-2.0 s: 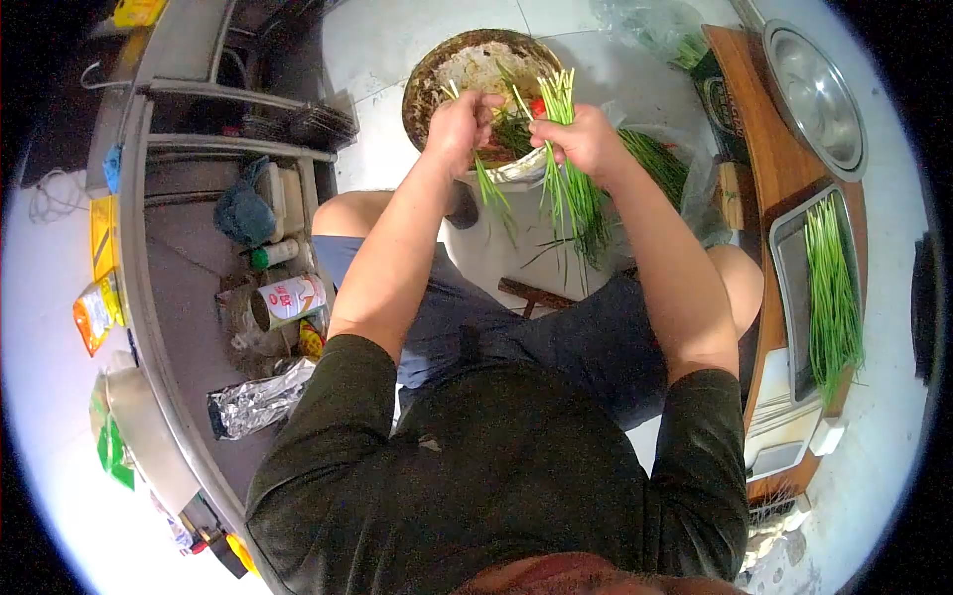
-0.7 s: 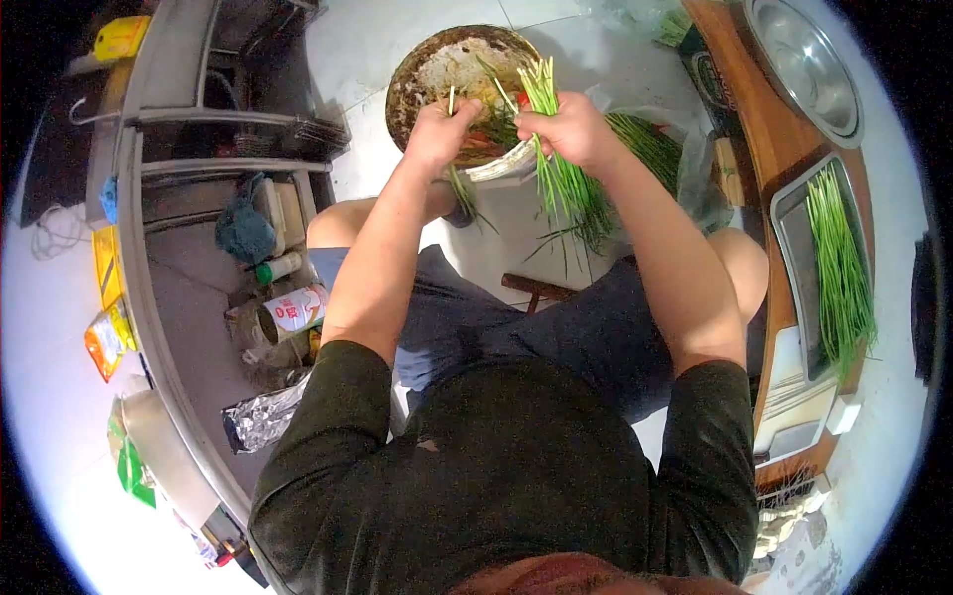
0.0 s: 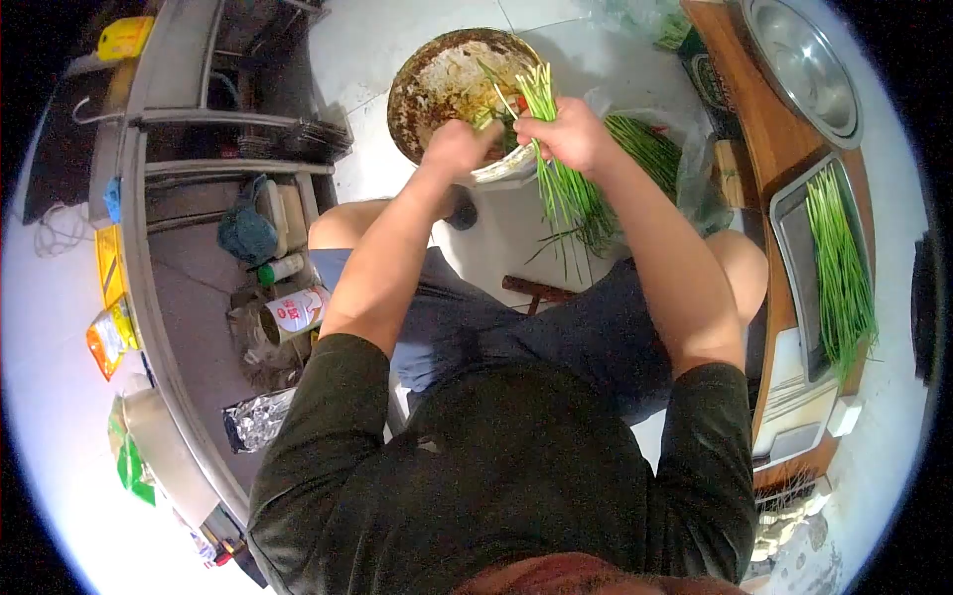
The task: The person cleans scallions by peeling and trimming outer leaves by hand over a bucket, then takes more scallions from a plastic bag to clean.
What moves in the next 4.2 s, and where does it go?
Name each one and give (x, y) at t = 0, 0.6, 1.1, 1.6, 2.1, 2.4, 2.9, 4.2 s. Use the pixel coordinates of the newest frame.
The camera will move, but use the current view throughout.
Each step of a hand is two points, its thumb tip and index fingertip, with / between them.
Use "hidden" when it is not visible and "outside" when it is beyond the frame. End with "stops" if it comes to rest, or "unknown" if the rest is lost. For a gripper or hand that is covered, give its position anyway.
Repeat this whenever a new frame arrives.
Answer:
small bunch of scallions: (462, 155) (489, 171) (458, 153) (485, 161) (468, 155) (487, 157) (491, 158) (471, 158)
left hand: (496, 141)/(473, 144) (500, 100)/(512, 113) (445, 80)/(463, 95) (517, 113)/(518, 125) (484, 94)/(481, 106) (502, 96)/(499, 108) (510, 95)/(513, 108) (494, 107)/(493, 109)

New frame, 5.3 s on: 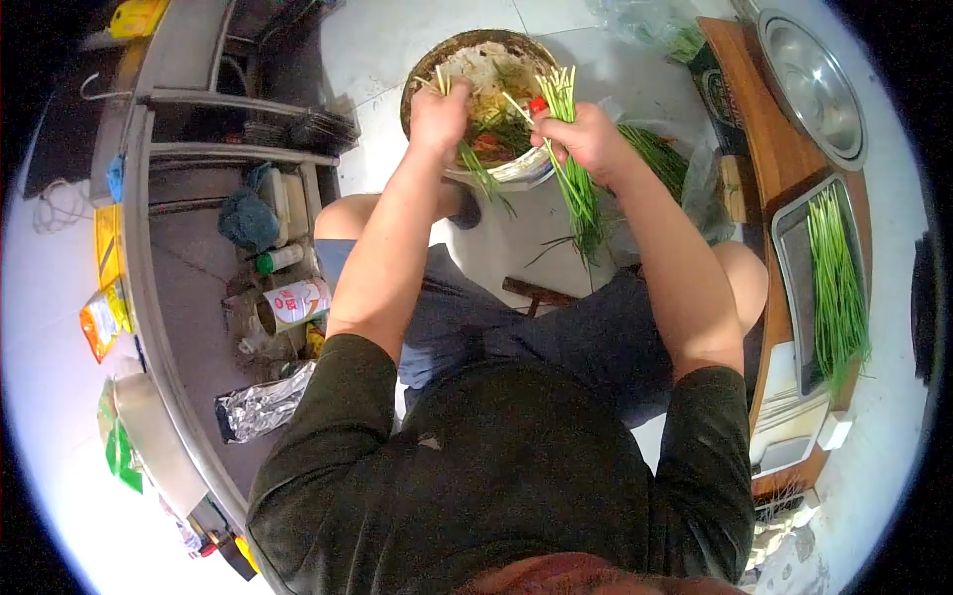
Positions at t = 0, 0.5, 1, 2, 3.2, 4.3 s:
small bunch of scallions: (466, 152) (469, 162) (501, 165) (485, 156) (463, 161) (473, 161)
left hand: (470, 82)/(471, 93) (491, 97)/(493, 113) (532, 102)/(532, 117) (506, 91)/(503, 103) (482, 96)/(480, 104) (482, 87)/(485, 99)
right hand: (540, 125)/(535, 128) (537, 122)/(533, 124) (530, 141)/(527, 136) (530, 130)/(528, 124) stops

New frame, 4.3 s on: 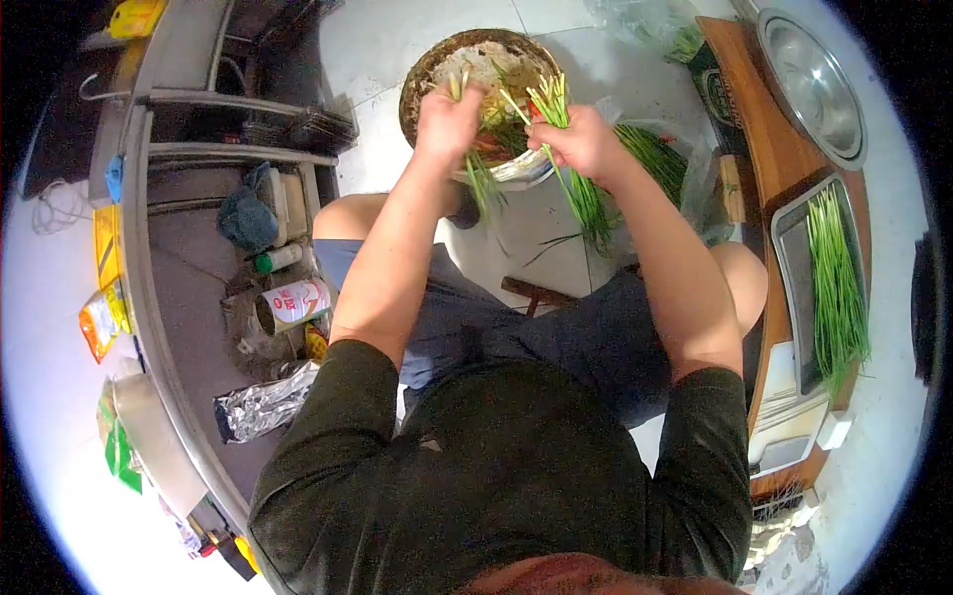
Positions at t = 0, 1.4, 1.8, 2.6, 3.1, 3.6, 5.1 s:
small bunch of scallions: (472, 161) (470, 164) (490, 167) (484, 167) (479, 168) (470, 171) (491, 170)
left hand: (481, 87)/(484, 99) (490, 94)/(490, 109) (514, 105)/(515, 113) (508, 112)/(505, 122) (500, 109)/(504, 115) (492, 107)/(491, 119) (516, 113)/(513, 131)

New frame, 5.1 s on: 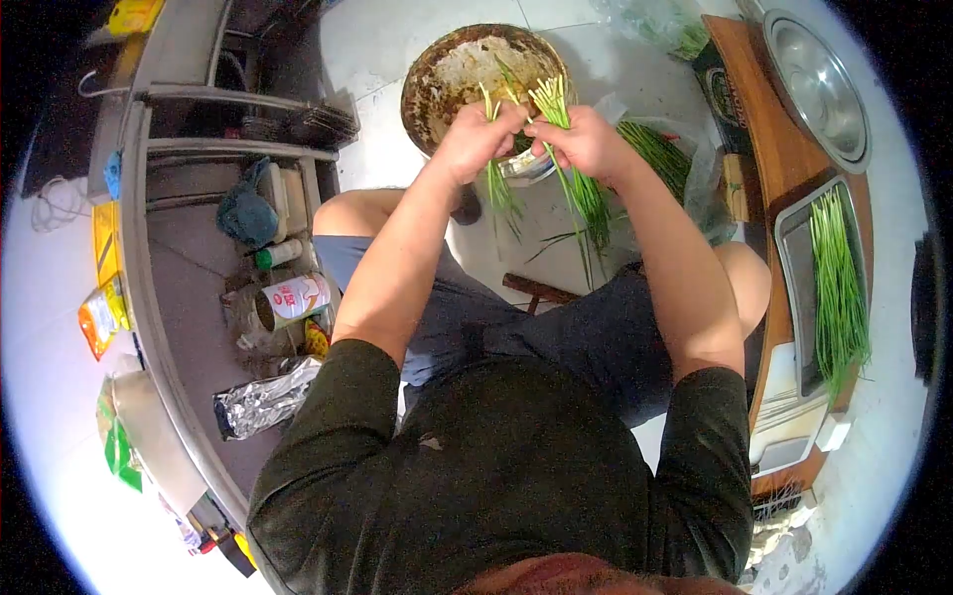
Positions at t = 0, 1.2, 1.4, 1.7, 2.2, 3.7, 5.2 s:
large bunch of scallions: (576, 177) (570, 150) (575, 136) (570, 135) (569, 138) (546, 147) (554, 146)
small bunch of scallions: (494, 167) (503, 174) (497, 170) (492, 167) (492, 167) (476, 172) (467, 174)
left hand: (520, 109)/(517, 127) (514, 97)/(532, 113) (502, 94)/(529, 109) (487, 91)/(523, 106) (485, 90)/(522, 101) (450, 98)/(495, 106) (455, 104)/(476, 116)
right hand: (531, 130)/(530, 134) (524, 113)/(527, 113) (541, 102)/(544, 100) (535, 101)/(544, 100) (533, 104)/(537, 111) (507, 113)/(501, 107) (518, 109)/(511, 104)

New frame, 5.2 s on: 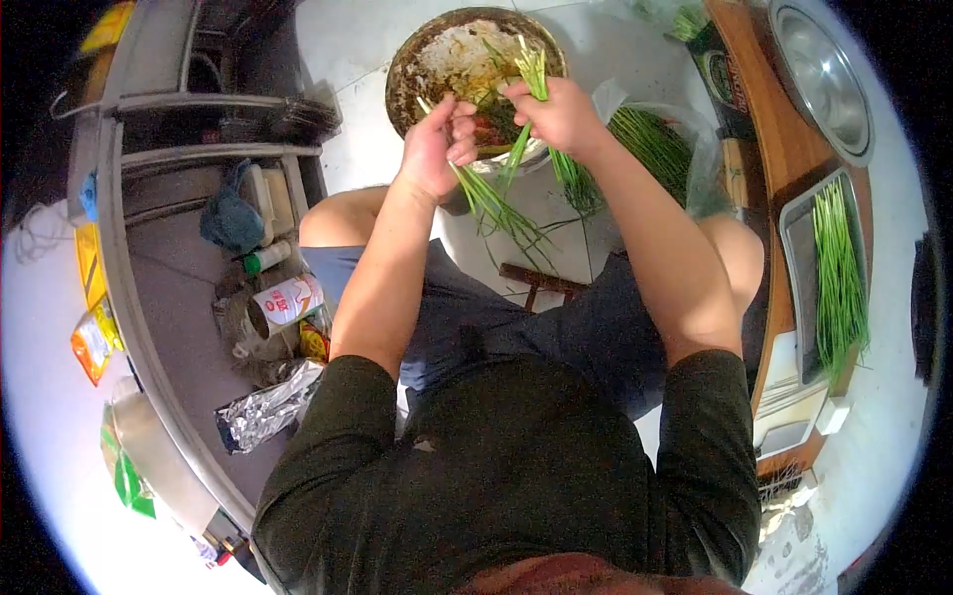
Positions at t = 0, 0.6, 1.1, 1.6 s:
large bunch of scallions: (555, 140) (559, 142) (557, 158) (572, 158)
small bunch of scallions: (463, 173) (468, 170) (482, 175) (484, 172)
left hand: (446, 97)/(471, 109) (493, 109)/(501, 120) (517, 120)/(521, 127) (506, 113)/(506, 122)
right hand: (516, 100)/(507, 94) (520, 101)/(511, 83) (514, 140)/(512, 129) (525, 116)/(524, 118)

